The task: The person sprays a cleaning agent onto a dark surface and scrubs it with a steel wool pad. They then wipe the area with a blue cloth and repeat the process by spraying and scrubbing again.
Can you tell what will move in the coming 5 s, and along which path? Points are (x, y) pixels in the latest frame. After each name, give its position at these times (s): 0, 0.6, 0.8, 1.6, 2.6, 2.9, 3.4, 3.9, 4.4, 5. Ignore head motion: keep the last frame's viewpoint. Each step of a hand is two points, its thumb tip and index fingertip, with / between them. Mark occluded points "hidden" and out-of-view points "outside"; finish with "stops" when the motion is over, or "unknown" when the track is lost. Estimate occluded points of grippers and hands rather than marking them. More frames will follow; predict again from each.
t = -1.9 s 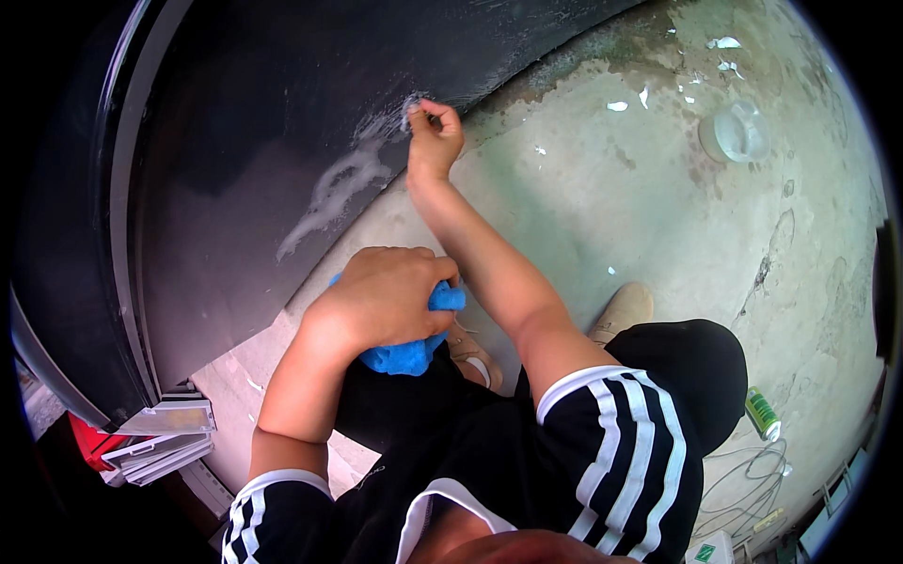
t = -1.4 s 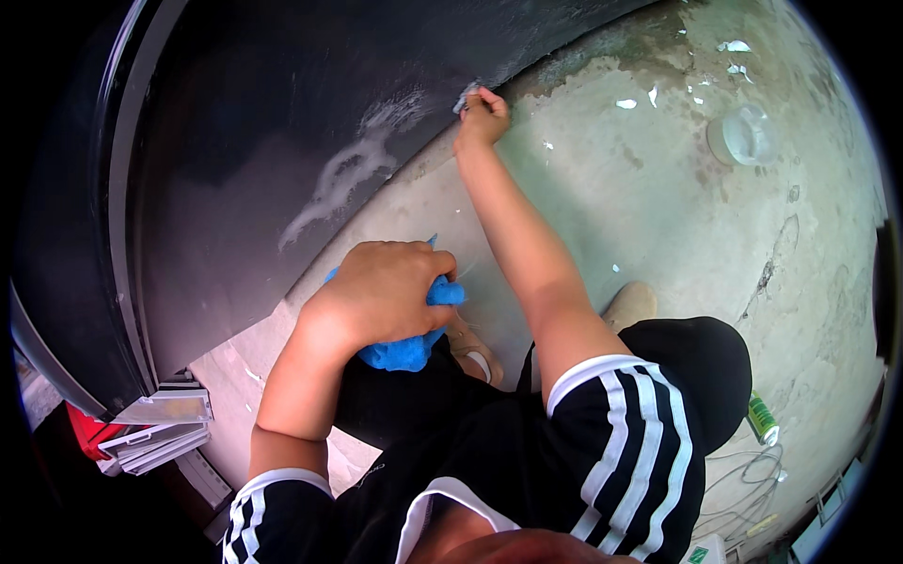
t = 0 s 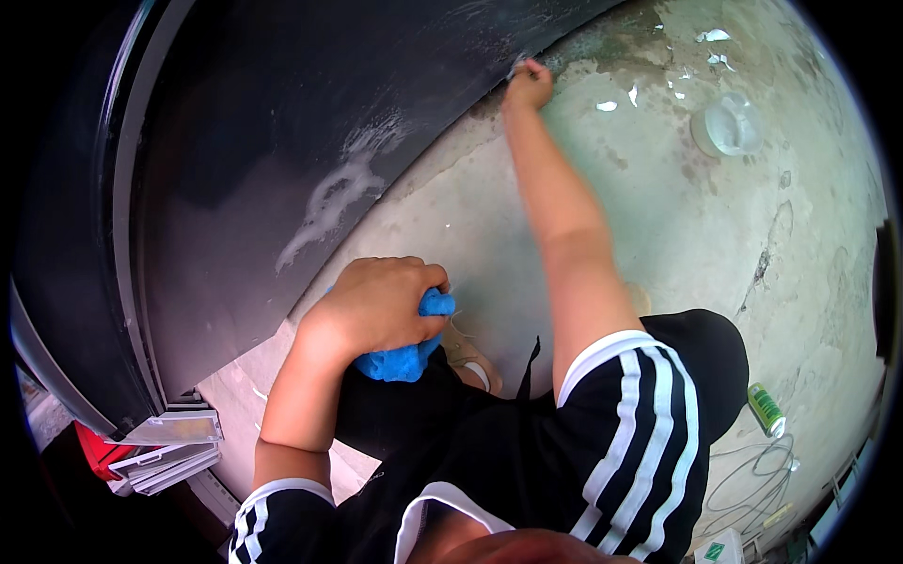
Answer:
steel wool pad: (519, 66) (496, 83) (435, 127) (501, 62) (476, 82) (442, 93) (487, 82) (464, 110) (402, 124) (534, 38)
blue cloth: (401, 350) (412, 341) (412, 334) (406, 340) (397, 343) (398, 345) (400, 349) (401, 351) (394, 353) (393, 341)
left hand: (433, 324)/(437, 289) (444, 314)/(445, 286) (448, 311)/(452, 277) (439, 312)/(440, 286) (433, 315)/(435, 284) (431, 321)/(434, 288) (433, 323)/(436, 291) (433, 324)/(437, 293) (425, 325)/(429, 295) (426, 318)/(430, 286)
right hand: (508, 72)/(513, 69) (487, 87)/(492, 83) (438, 125)/(438, 124) (495, 66)/(499, 64) (464, 82)/(470, 81) (449, 87)/(457, 82) (480, 77)/(490, 74) (456, 105)/(465, 104) (404, 123)/(412, 120) (524, 38)/(531, 36)

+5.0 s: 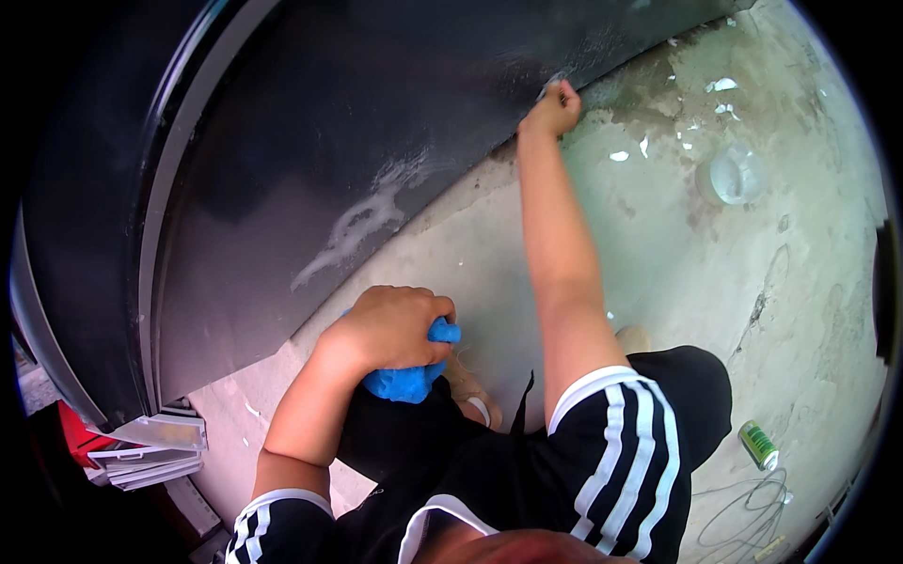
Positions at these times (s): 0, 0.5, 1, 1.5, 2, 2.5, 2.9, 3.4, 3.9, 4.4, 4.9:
steel wool pad: (555, 87) (438, 60) (424, 84) (481, 37) (417, 85) (468, 53) (378, 59) outside outside (380, 25) outside
blue cloth: (406, 372) (403, 348) (398, 363) (407, 362) (420, 349) (421, 348) (421, 345) (425, 356) (430, 358) (446, 345) (455, 337)
left hand: (440, 352)/(444, 322) (446, 322)/(437, 291) (435, 339)/(425, 307) (446, 339)/(437, 307) (461, 329)/(451, 298) (462, 326)/(454, 296) (461, 327)/(453, 295) (467, 338)/(461, 305) (469, 338)/(466, 307) (485, 324)/(469, 293) (493, 312)/(471, 285)
right hand: (545, 86)/(552, 85) (432, 75)/(435, 73) (429, 79)/(447, 67) (466, 49)/(474, 47) (423, 80)/(423, 80) (464, 60)/(474, 51) (390, 50)/(390, 45) outside (386, 1)/outside (382, 25)/(387, 17) outside

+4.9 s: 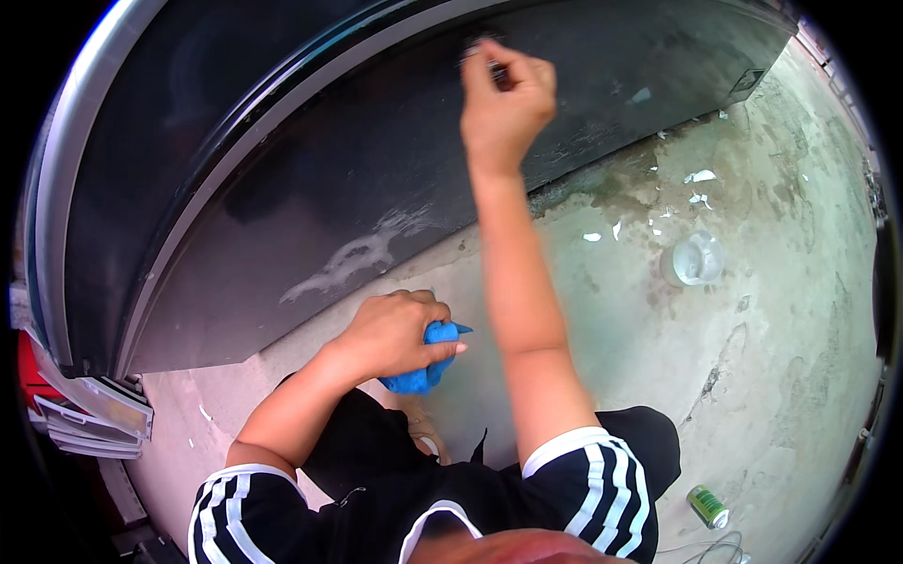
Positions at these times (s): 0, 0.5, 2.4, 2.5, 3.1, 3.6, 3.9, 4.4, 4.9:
steel wool pad: (485, 55) (498, 50) (599, 46) (572, 42) (440, 87) (524, 54) (353, 170) (418, 140) (506, 111)
blue cloth: (422, 368) (424, 372) (467, 393) (463, 395) (440, 387) (435, 373) (427, 379) (412, 385) (410, 363)
left hand: (458, 350)/(442, 326) (463, 353)/(446, 329) (516, 385)/(501, 361) (518, 390)/(504, 365) (493, 404)/(479, 377) (491, 393)/(476, 367) (480, 399)/(467, 372) (458, 403)/(445, 373) (415, 388)/(447, 349)
right hand: (470, 56)/(480, 51) (479, 49)/(486, 45) (601, 64)/(602, 62) (571, 39)/(576, 41) (432, 88)/(435, 83) (514, 51)/(521, 49) (381, 166)/(366, 169) (420, 130)/(425, 127) (496, 113)/(506, 106)

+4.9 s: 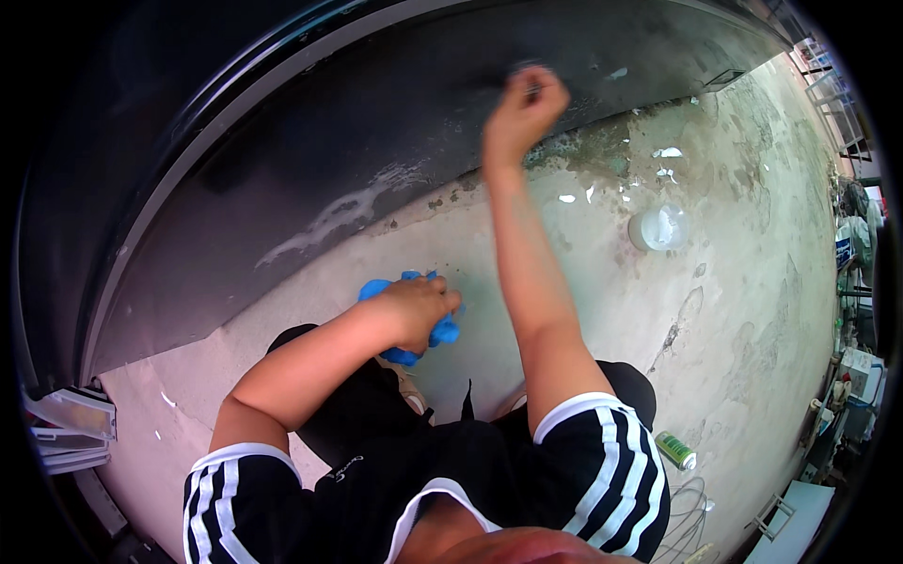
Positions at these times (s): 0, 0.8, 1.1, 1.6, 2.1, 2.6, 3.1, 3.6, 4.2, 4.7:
steel wool pad: (526, 78) (432, 171) (515, 135) (499, 147) (491, 136) (547, 158) (590, 234) (503, 206) (424, 184) (425, 213)
blue cloth: (409, 321) (401, 299) (385, 305) (468, 236) (529, 214) (643, 35) (403, 114) (503, 113) (645, 88) (513, 134)
left hand: (416, 347)/(445, 305) (409, 296)/(420, 273) (440, 273)/(396, 271) (496, 176)/(476, 168) (499, 139)/(495, 141) (557, 191)/(548, 163) (577, 278)/(563, 236) (506, 237)/(483, 228) (426, 195)/(426, 187) (431, 226)/(414, 234)
right hand: (516, 78)/(527, 73) (427, 171)/(430, 165) (509, 137)/(521, 130) (505, 138)/(514, 140) (530, 208)/(524, 180) (672, 29)/(670, 26) (408, 124)/(404, 98) (468, 122)/(508, 111) (652, 79)/(650, 77) (514, 122)/(515, 126)

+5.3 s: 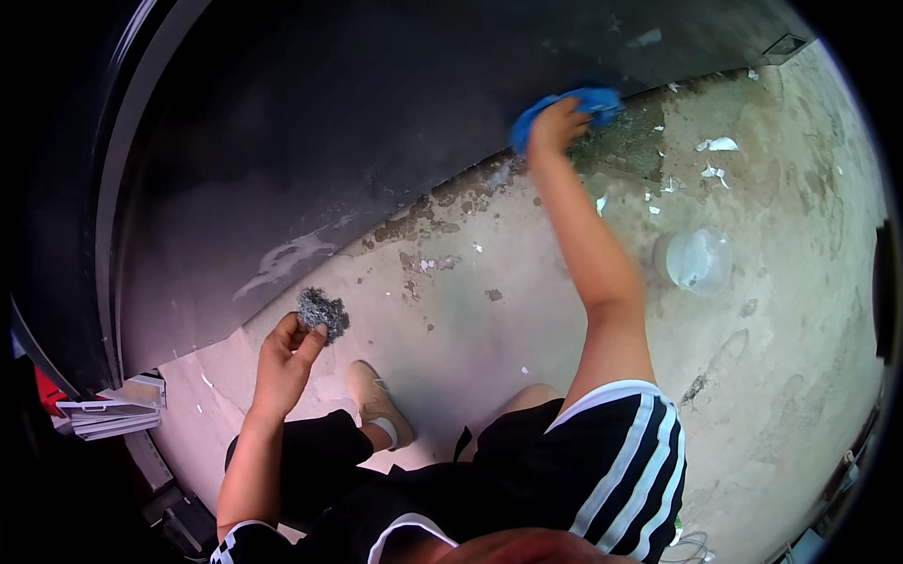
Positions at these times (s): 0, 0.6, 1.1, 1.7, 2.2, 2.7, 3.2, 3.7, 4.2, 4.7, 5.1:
steel wool pad: (322, 314) (299, 329) (294, 332) (282, 332) (291, 321) (288, 322) (318, 307) (306, 311) (290, 275) (308, 262) (321, 261)
blue cloth: (564, 114) (400, 258) (585, 18) (441, 56) (393, 191) (572, 2) (444, 160) (627, 70) (399, 191) (346, 329) (341, 327)
left hand: (323, 327)/(321, 333) (301, 342)/(301, 344) (295, 349)/(297, 344) (284, 349)/(285, 345) (295, 339)/(296, 337) (290, 336)/(287, 343) (318, 321)/(311, 329) (304, 322)/(303, 327) (290, 293)/(298, 281) (297, 278)/(316, 272) (307, 274)/(335, 279)
right hand: (571, 102)/(575, 109) (384, 254)/(372, 225) (534, 22)/(581, 8) (437, 86)/(439, 54) (390, 222)/(375, 220) outside (423, 155)/(467, 142) (644, 48)/(645, 61) (416, 167)/(428, 178) (308, 292)/(308, 278) (342, 311)/(377, 276)

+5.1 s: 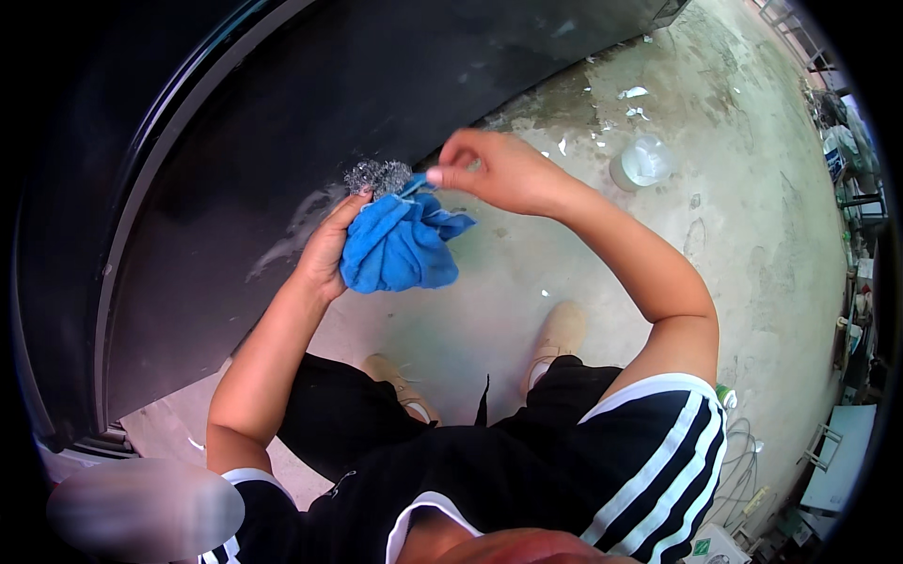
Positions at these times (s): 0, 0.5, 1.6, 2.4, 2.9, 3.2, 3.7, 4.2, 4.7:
steel wool pad: (378, 179) (598, 144) hidden (235, 182) (300, 237) (372, 170) (351, 209) (340, 224) (495, 115)
blue cloth: (399, 245) (439, 274) (435, 305) (421, 375) (417, 374) (408, 371) (399, 370) (389, 365) (432, 305)
left hand: (366, 191)/(389, 199) (441, 227)/(445, 226) (448, 266)/(459, 287) (433, 378)/(437, 357) (422, 388)/(430, 362) (420, 389)/(425, 363) (412, 386)/(419, 361) (395, 385)/(404, 364) (431, 288)/(472, 251)
right hand: (429, 191)/(443, 173) (601, 139)/(599, 138) (633, 155)/(634, 153) (249, 200)/(235, 209) (311, 252)/(305, 251) (365, 167)/(366, 156) (342, 212)/(345, 203) (348, 237)/(342, 238) (494, 117)/(491, 106)

